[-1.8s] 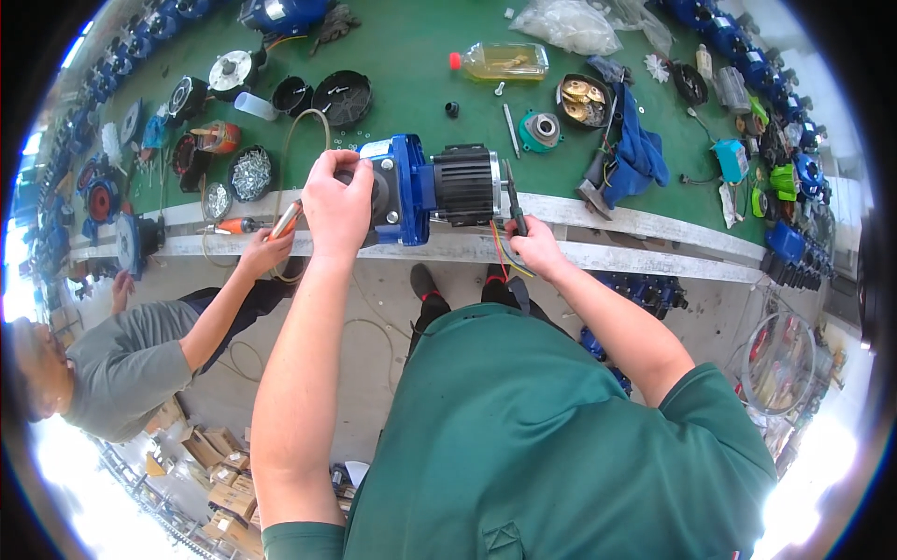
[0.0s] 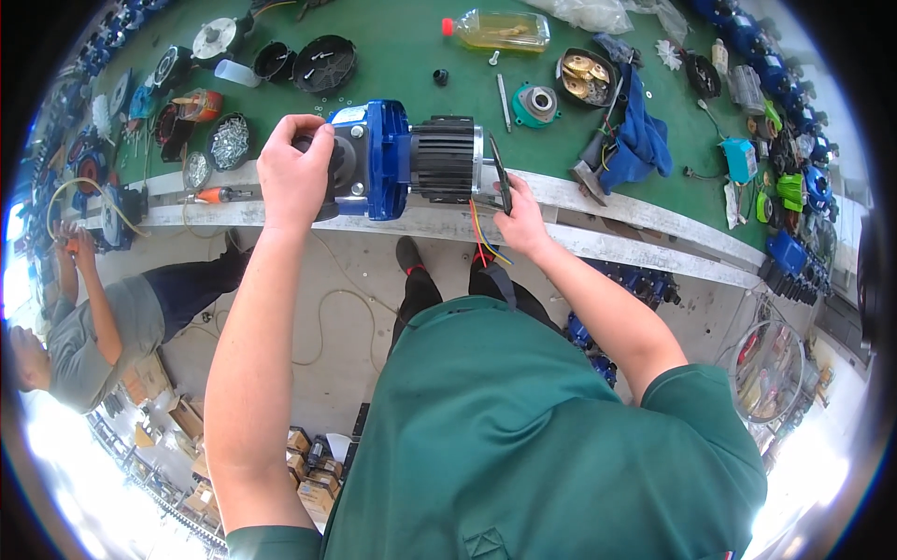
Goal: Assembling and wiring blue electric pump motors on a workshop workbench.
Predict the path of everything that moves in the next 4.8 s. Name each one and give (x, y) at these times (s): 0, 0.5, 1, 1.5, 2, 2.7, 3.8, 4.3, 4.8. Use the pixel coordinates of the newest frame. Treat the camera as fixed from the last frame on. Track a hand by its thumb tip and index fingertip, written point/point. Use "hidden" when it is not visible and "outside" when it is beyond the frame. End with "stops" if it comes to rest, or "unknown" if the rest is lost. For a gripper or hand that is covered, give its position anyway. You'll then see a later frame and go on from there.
green-handled pliers: (502, 182) (497, 186) (500, 198) (500, 181) (504, 198) (509, 200) (496, 189) (514, 200) (490, 185)
right hand: (502, 213)/(498, 186) (497, 217)/(491, 194) (491, 207)/(492, 215) (503, 209)/(502, 192) (504, 210)/(499, 214) (501, 206)/(500, 214) (489, 220)/(495, 213) (499, 177)/(501, 203) (481, 211)/(493, 208)

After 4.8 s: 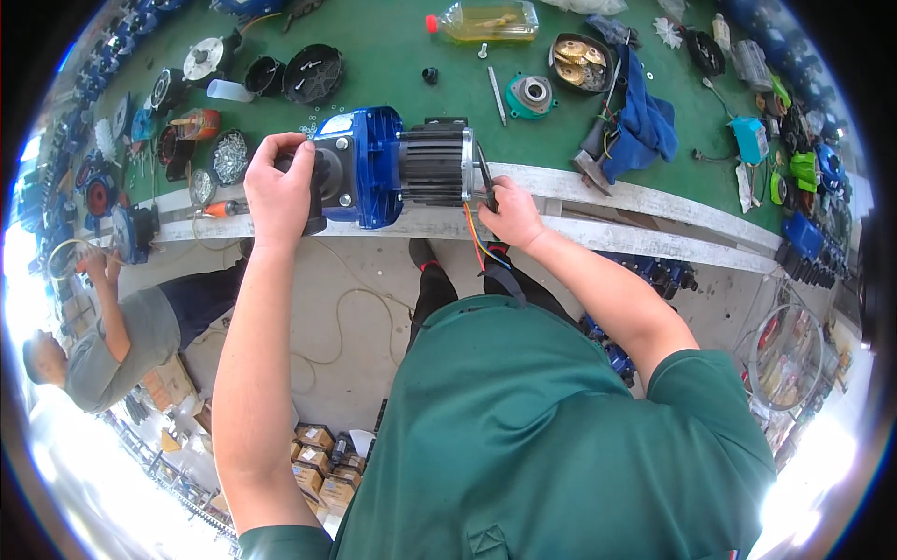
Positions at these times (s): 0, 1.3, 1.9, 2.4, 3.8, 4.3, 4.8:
green-handled pliers: (486, 182) (687, 186) stops
blue cloth: (643, 125) (647, 123) (622, 150) (588, 135) (574, 144) (574, 143) (562, 151)
right hand: (481, 208)/(494, 204) (601, 174)/(617, 171) (579, 194)/(569, 181) (488, 173)/(478, 163) (474, 165)/(475, 172) (476, 170)/(482, 172) (476, 155)/(464, 173)

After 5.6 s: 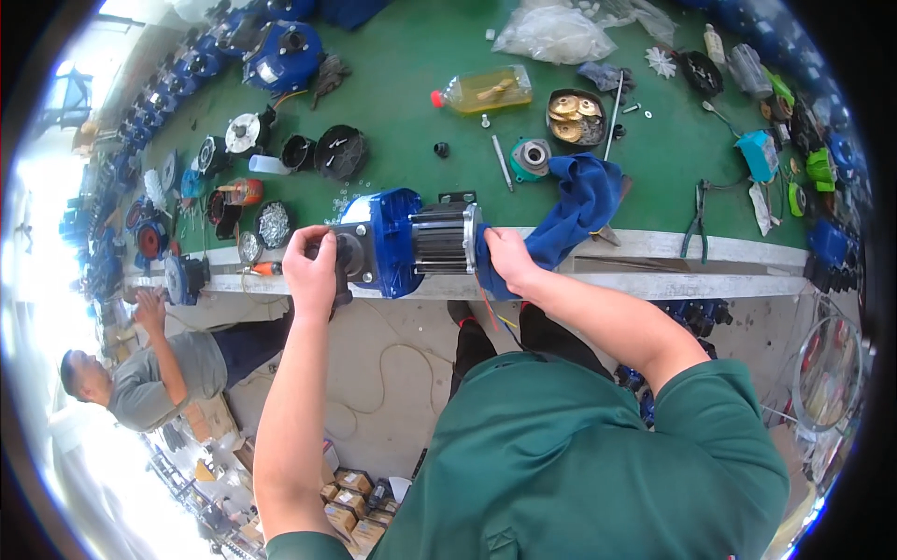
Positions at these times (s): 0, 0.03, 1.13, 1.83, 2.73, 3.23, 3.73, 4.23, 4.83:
blue pump with black finned motor: (405, 242) (400, 247) (403, 243) (426, 260) (522, 492) (492, 481) (556, 467) (555, 394) (438, 214)
blue cloth: (570, 210) (565, 209) (643, 163) stops
left hand: (330, 235)/(327, 231) (328, 237)/(325, 233) (330, 233)/(355, 230) (353, 222)/(393, 224) (497, 303)/(497, 305) (531, 311)/(527, 306) (441, 341)/(442, 335) (447, 324)/(453, 316) (396, 216)/(389, 198)
right hand: (484, 231)/(479, 237) (482, 231)/(475, 240) (358, 261)/(390, 239) (374, 285)/(392, 247) (526, 495)/(522, 496) (494, 497)/(492, 492) (557, 474)/(556, 474) (574, 425)/(585, 408) (412, 235)/(452, 205)

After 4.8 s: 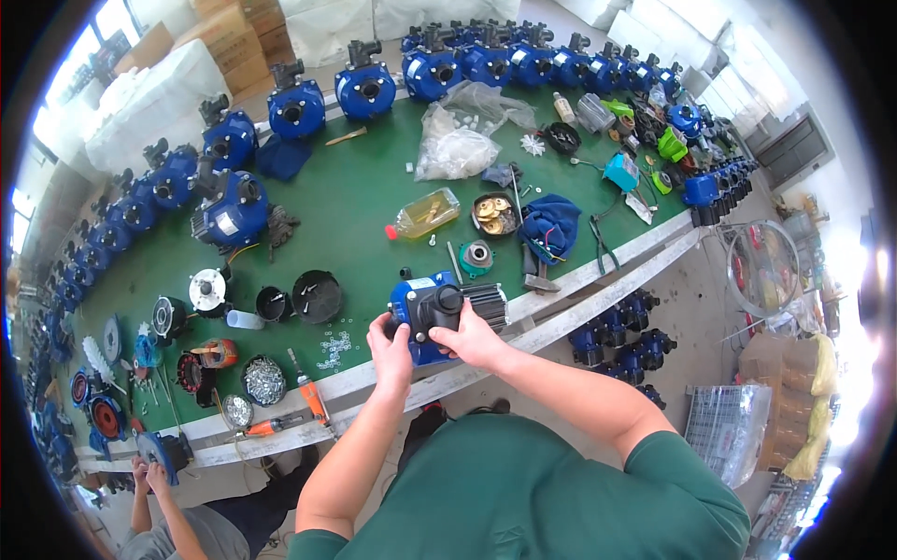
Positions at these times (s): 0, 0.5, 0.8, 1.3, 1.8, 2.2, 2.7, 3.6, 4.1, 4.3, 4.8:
blue pump with black finned motor: (442, 314) (459, 307) (462, 304) (429, 317) (411, 325) (413, 321) (406, 323) stops
steel hammer with brown handle: (541, 277) (541, 277) (541, 277) (540, 280) (526, 291) (493, 306) (490, 299) (516, 318) (492, 327) (492, 316) (482, 292)
left hand: (407, 327)/(389, 316) (456, 315)/(447, 288) (437, 318)/(432, 298) (374, 319)/(361, 310) (356, 320)/(334, 318) (357, 312)/(336, 311) (351, 308)/(330, 309) (349, 302)/(326, 303) (344, 299)/(320, 301) stops
right hand: (434, 333)/(447, 304) (548, 286)/(545, 285) (553, 253)/(545, 248) (542, 273)/(537, 271) (534, 315)/(533, 320) (483, 332)/(481, 337) (481, 317)/(479, 328) (497, 338)/(493, 346) (482, 347)/(482, 354) (483, 332)/(481, 340) (471, 312)/(469, 320)

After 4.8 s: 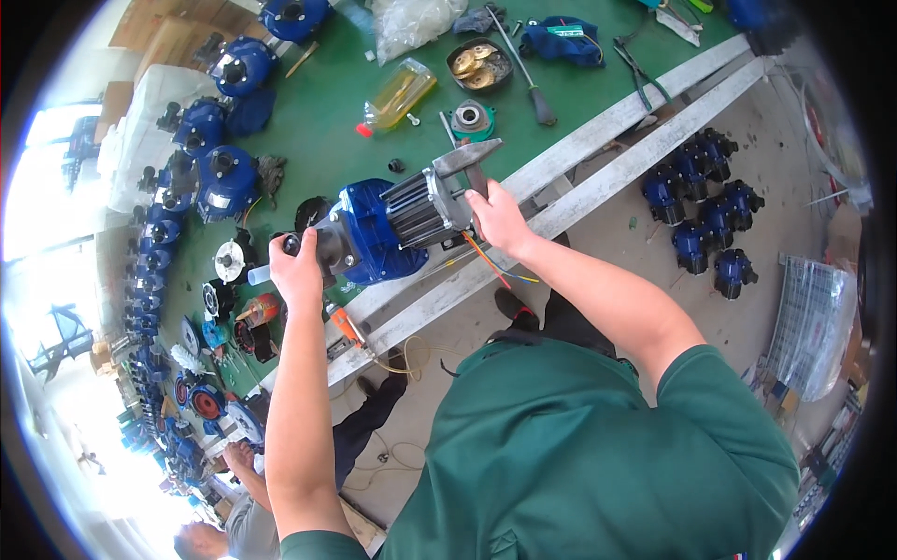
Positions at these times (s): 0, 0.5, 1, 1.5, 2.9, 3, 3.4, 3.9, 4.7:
blue pump with black finned motor: (390, 224) (388, 223) (385, 226) (382, 225) (378, 227) (378, 225) (376, 224) (377, 226) (402, 208)
steel hammer with brown handle: (469, 162) (513, 207) (481, 159) (481, 185) (470, 177) (491, 179) (482, 209) (580, 134) (600, 119)
left hand: (310, 230)/(293, 240) (310, 228)/(292, 238) (307, 229)/(291, 239) (308, 229)/(290, 237) (301, 229)/(284, 238) (304, 229)/(286, 236) (300, 231)/(286, 238) (302, 235)/(289, 242) (343, 223)/(320, 235)
right hand: (473, 188)/(479, 197) (503, 234)/(504, 240) (476, 187)/(483, 199) (487, 217)/(489, 225) (469, 202)/(473, 211) (481, 206)/(483, 216) (482, 234)/(487, 238) (586, 159)/(596, 152) (568, 14)/(569, 19)

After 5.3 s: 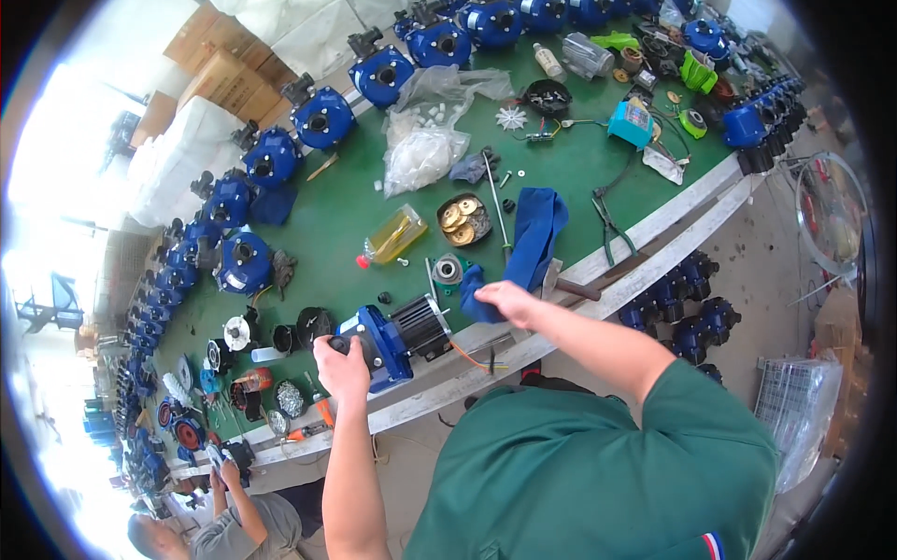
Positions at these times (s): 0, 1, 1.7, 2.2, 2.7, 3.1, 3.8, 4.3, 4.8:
blue pump with black finned motor: (390, 340) (371, 350) (370, 354) (370, 351) (370, 353) (370, 355) (372, 355) (365, 355) (367, 361)
blue cloth: (526, 252) (507, 265) (504, 271) (519, 262) (515, 267) (510, 279) (511, 282) (514, 271) (506, 263)
left hand: (352, 342)/(328, 340) (318, 362)/(300, 365) (317, 364)/(303, 366) (323, 365)/(309, 366) unknown
right hand: (476, 290)/(470, 295) (415, 326)/(420, 327) (415, 323)/(421, 332) (437, 327)/(439, 323) (434, 322)/(439, 331) (438, 327)/(436, 323) (432, 321)/(439, 328) (446, 312)/(443, 309) (441, 301)/(437, 312)

